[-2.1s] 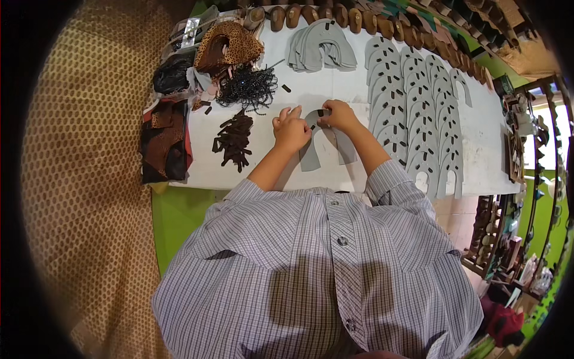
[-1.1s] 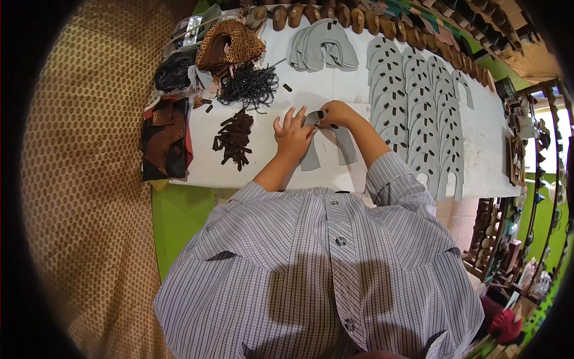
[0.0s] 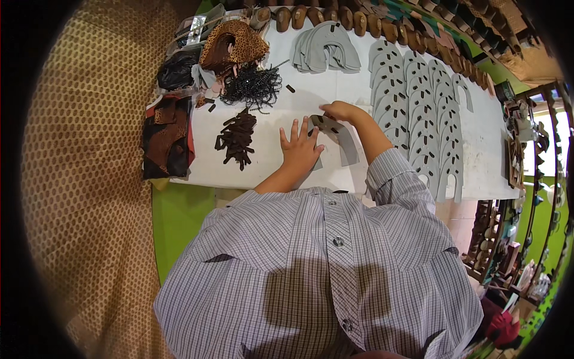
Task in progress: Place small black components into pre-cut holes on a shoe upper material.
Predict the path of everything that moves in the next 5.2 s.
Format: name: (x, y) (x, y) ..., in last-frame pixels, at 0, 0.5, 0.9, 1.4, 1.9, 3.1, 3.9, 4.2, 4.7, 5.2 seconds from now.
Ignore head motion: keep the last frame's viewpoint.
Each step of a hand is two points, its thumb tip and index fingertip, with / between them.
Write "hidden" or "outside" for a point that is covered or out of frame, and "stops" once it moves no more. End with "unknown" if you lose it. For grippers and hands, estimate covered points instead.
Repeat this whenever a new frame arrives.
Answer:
grey U-shaped shoe upper: (326, 124) (321, 127) (319, 131) (323, 126) (325, 124) (324, 120) (323, 121) (326, 120) (322, 121) (358, 164)
left hand: (322, 147)/(316, 128) (323, 151)/(315, 131) (323, 150)/(311, 131) (323, 150)/(308, 124) (323, 150)/(313, 126) (318, 152)/(305, 129) (309, 173)/(309, 162) (311, 168)/(309, 165) (305, 163)/(304, 162) (327, 156)/(327, 152)
right hand: (317, 107)/(324, 119) (320, 124)/(320, 123) (322, 125)/(323, 125) (323, 119)/(325, 118) (322, 116)/(325, 115) (338, 119)/(339, 112) (346, 170)/(346, 150) (351, 164)/(352, 157) (346, 161)/(346, 154) (390, 165)/(393, 163)

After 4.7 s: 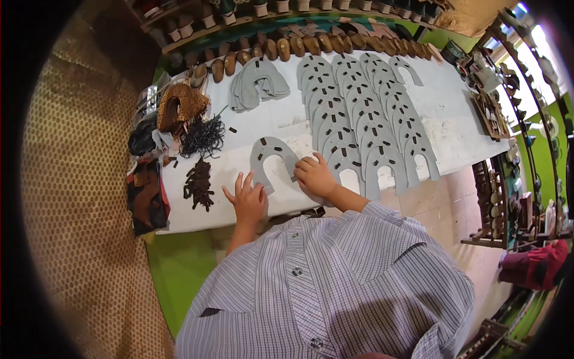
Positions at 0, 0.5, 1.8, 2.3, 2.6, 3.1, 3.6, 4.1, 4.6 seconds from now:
grey U-shaped shoe upper: (267, 149) (301, 177) (406, 69) stops
small black strip: (260, 157) hidden hidden (397, 74) (397, 76) (397, 76) hidden hidden hidden
left hand: (263, 192)/(261, 190) (266, 177)/(265, 173) (399, 73)/(397, 71) (396, 93)/(395, 92) (397, 93)/(396, 92) (400, 113)/(399, 103) (353, 138)/(344, 123) (287, 178)/(270, 164) (277, 172)/(263, 154)
right hand: (300, 179)/(298, 173) (333, 167)/(334, 163) (421, 82)/(419, 81) (420, 91)/(419, 92) (420, 94)/(418, 94) (414, 108)/(414, 96) (402, 122)/(404, 109) (314, 173)/(308, 158) (284, 156)/(280, 138)

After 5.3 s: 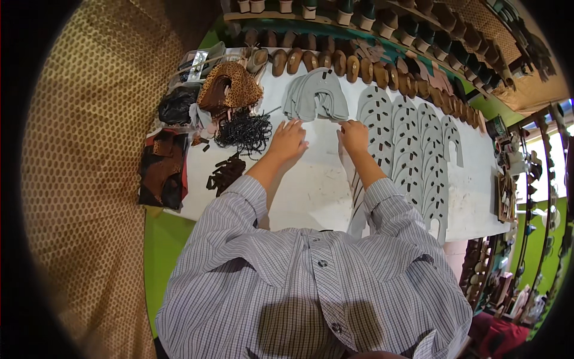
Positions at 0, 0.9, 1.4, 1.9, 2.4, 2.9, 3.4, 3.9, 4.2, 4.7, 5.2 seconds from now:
grey U-shaped shoe upper: (324, 83) (325, 83) (313, 125) (312, 161) (311, 162) (311, 162) (311, 162) (311, 162) (311, 162) (315, 160) (317, 159)
small black strip: hidden hidden hidden hidden hidden hidden (243, 153) (283, 154) (327, 167) (324, 164) (322, 164)
left hand: (306, 145)/(305, 130) (302, 107)/(301, 107) (287, 146)/(286, 146) (301, 193)/(298, 174) (306, 199)/(301, 174) (285, 216)/(282, 195) (262, 222)/(261, 208) (267, 212)/(270, 204) (290, 184)/(294, 175) (312, 157)/(312, 146) (316, 161)/(312, 151)
right hand: (342, 131)/(341, 124) (348, 114)/(348, 112) (342, 153)/(342, 151) (324, 191)/(326, 174) (312, 199)/(320, 178) (272, 178)/(273, 168) (241, 156)/(246, 154) (283, 157)/(283, 153) (327, 169)/(330, 167) stops

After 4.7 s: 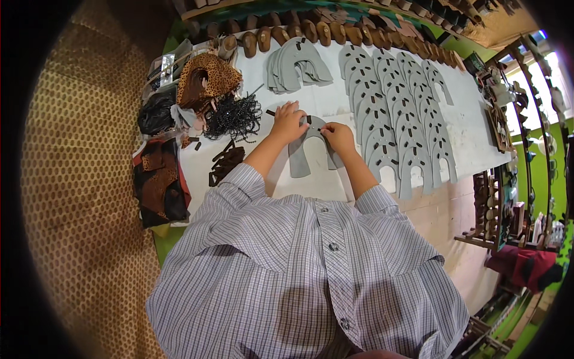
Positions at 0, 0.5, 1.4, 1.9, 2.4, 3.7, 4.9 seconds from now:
left hand: (307, 126)/(303, 116) (312, 130)/(305, 122) (314, 130)/(307, 121) (313, 127)/(313, 127) (312, 133)/(311, 132) (316, 126)/(307, 125) (304, 159)/(302, 138)
right hand: (322, 131)/(324, 130) (322, 133)/(323, 130) (319, 141)/(320, 134) stops

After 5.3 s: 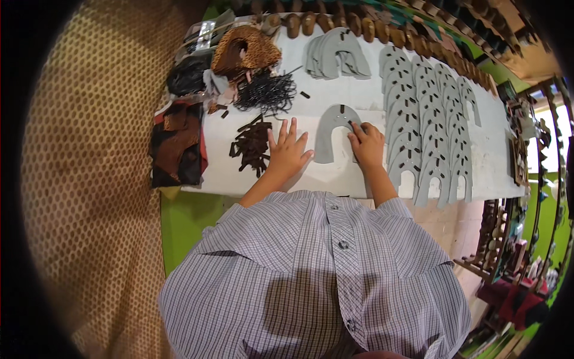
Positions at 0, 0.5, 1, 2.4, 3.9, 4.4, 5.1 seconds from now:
small black strip: hidden hidden (260, 119) (330, 120) stops
left hand: (310, 153)/(305, 135) (264, 146)/(258, 137) (263, 162)/(258, 150) (326, 125)/(321, 126) (328, 129)/(332, 123) stops
right hand: (351, 135)/(354, 125) (313, 131)/(312, 124) (266, 129)/(265, 127) (346, 115)/(347, 105) (336, 122)/(339, 115) stops

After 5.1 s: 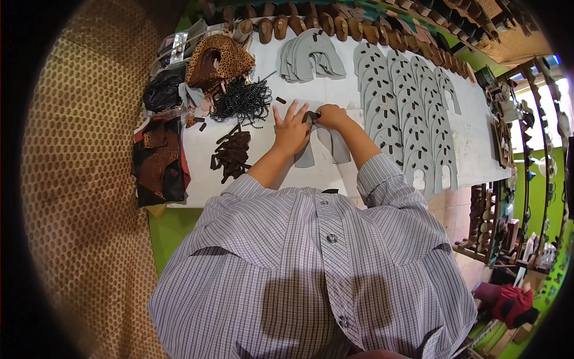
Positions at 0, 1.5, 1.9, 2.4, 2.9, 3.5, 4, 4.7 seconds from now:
small black strip: hidden (320, 134) (323, 133) (325, 132) (328, 128) stops
left hand: (308, 130)/(307, 128) (303, 140)/(306, 131) (304, 140)/(305, 128) (305, 140)/(304, 120) (305, 139)/(309, 123) (305, 137)/(307, 124) (308, 127)/(306, 128) (307, 170)/(303, 149)
right hand: (315, 123)/(318, 118) (314, 123)/(314, 121) (313, 120)/(313, 119) (315, 118)/(316, 118) (315, 114)/(318, 113) (313, 122)/(321, 115) (333, 128)/(334, 123) (330, 162)/(338, 142)

